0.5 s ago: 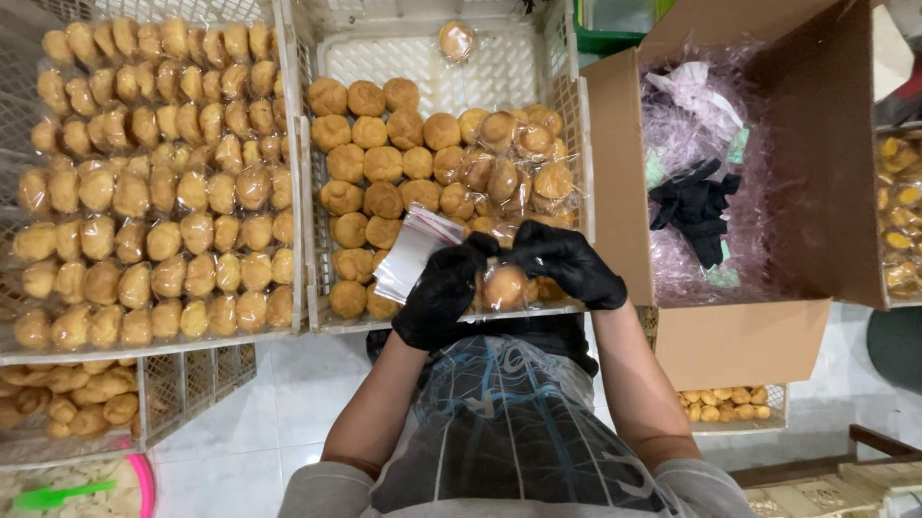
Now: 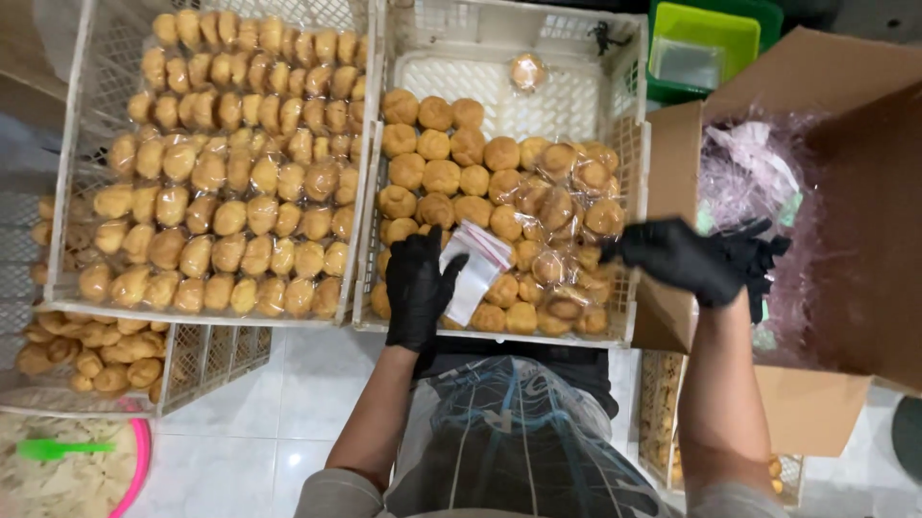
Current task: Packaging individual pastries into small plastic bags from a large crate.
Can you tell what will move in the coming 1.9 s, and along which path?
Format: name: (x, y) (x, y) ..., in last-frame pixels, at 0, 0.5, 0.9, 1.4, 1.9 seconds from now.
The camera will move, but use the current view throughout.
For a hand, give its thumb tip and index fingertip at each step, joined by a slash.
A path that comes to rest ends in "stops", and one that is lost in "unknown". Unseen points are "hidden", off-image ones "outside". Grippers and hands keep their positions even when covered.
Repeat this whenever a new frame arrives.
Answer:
round golden pastry: (467, 114) (464, 111) (476, 105) (564, 243) (553, 256)
small clear plastic bag: hidden hidden (461, 266) (475, 250) (522, 256)
left hand: (467, 256)/(442, 227) (440, 245)/(443, 227) (443, 240)/(445, 231) (490, 256)/(493, 236) (533, 268)/(538, 257)
right hand: (605, 251)/(601, 251) (458, 122)/(475, 103) (489, 102)/(482, 76) (587, 239)/(587, 209) (575, 252)/(577, 238)

